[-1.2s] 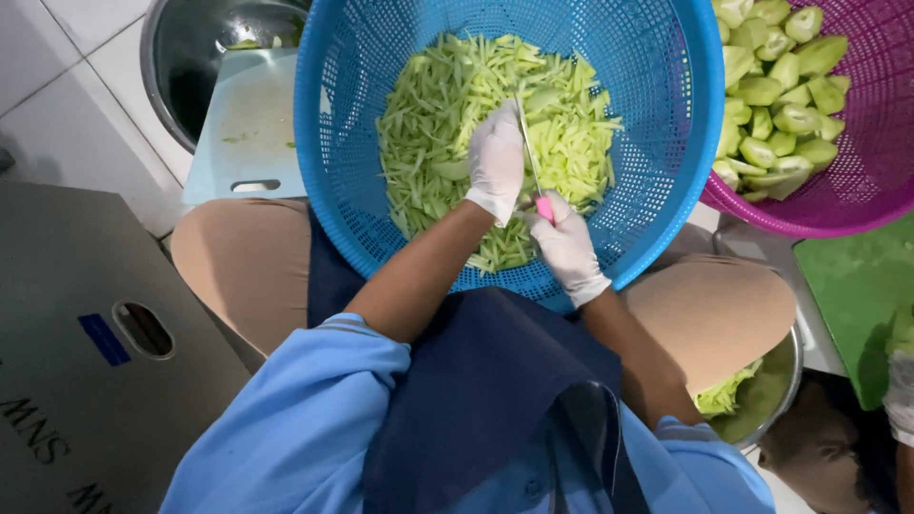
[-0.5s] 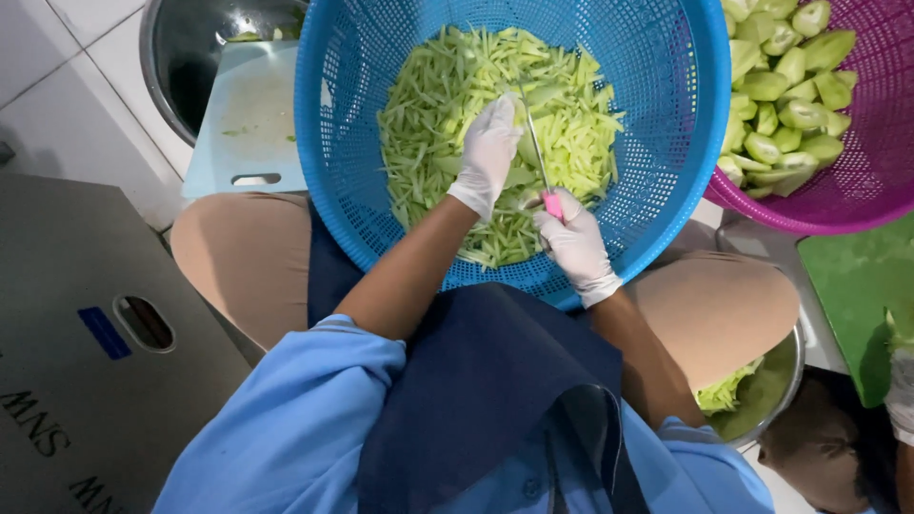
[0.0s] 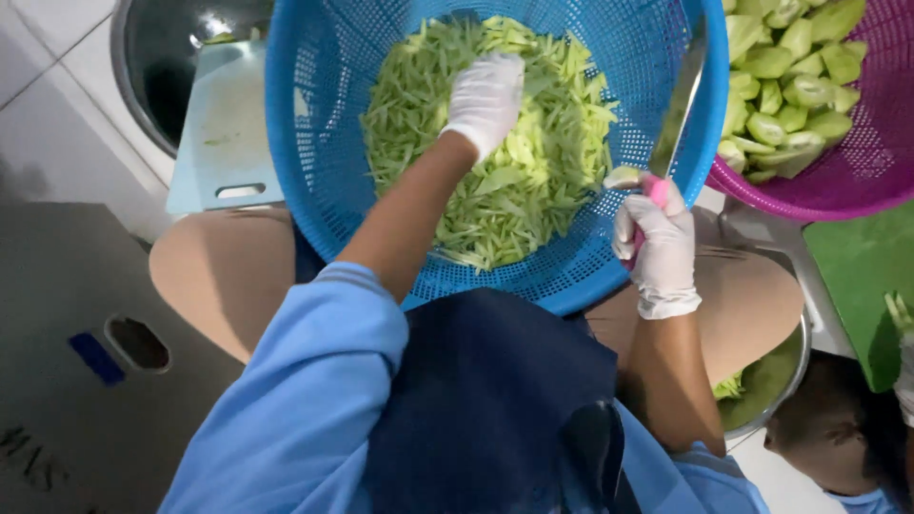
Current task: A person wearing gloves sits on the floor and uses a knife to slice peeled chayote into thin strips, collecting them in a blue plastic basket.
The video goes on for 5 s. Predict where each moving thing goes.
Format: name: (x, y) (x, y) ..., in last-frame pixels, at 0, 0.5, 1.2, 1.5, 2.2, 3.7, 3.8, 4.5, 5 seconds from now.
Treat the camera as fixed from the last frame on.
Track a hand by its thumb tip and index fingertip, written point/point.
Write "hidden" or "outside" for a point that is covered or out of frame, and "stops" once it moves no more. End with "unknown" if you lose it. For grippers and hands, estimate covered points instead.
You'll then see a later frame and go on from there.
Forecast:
knife with pink handle: (671, 136) (622, 145) (556, 152) (562, 152) (643, 135) (556, 141) (553, 148) (544, 155) (564, 134)
thin peeled chayote slice: hidden (528, 70) (542, 95) (527, 96) hidden hidden hidden hidden hidden
left hand: (497, 81)/(500, 82) (516, 73)/(517, 83) (540, 110)/(529, 99) (530, 108)/(521, 99) (491, 131)/(490, 130) (514, 118)/(516, 102) (497, 98)/(520, 113) (502, 96)/(521, 97) (525, 111)/(530, 104)
right hand: (635, 203)/(633, 177) (596, 203)/(590, 188) (547, 212)/(540, 199) (549, 211)/(549, 208) (613, 197)/(604, 187) (538, 193)/(540, 187) (539, 207)/(537, 201) (540, 211)/(533, 203) (547, 192)/(544, 190)

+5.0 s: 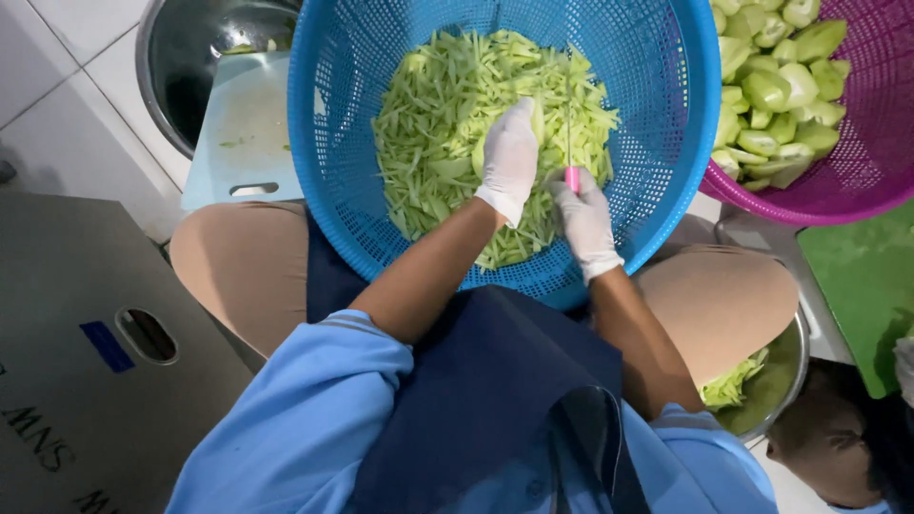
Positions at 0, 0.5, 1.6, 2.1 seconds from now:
knife with pink handle: (570, 134) (548, 144) (538, 164) (540, 157)
peeled chayote piece: (537, 123) (534, 121) (516, 112) (517, 116)
left hand: (532, 111)/(537, 106) (518, 101)/(533, 101) (503, 91)/(528, 107) (513, 107)/(528, 105)
right hand: (552, 189)/(550, 188) (546, 206)/(539, 197) (541, 225)/(534, 217) (545, 218)/(541, 213)

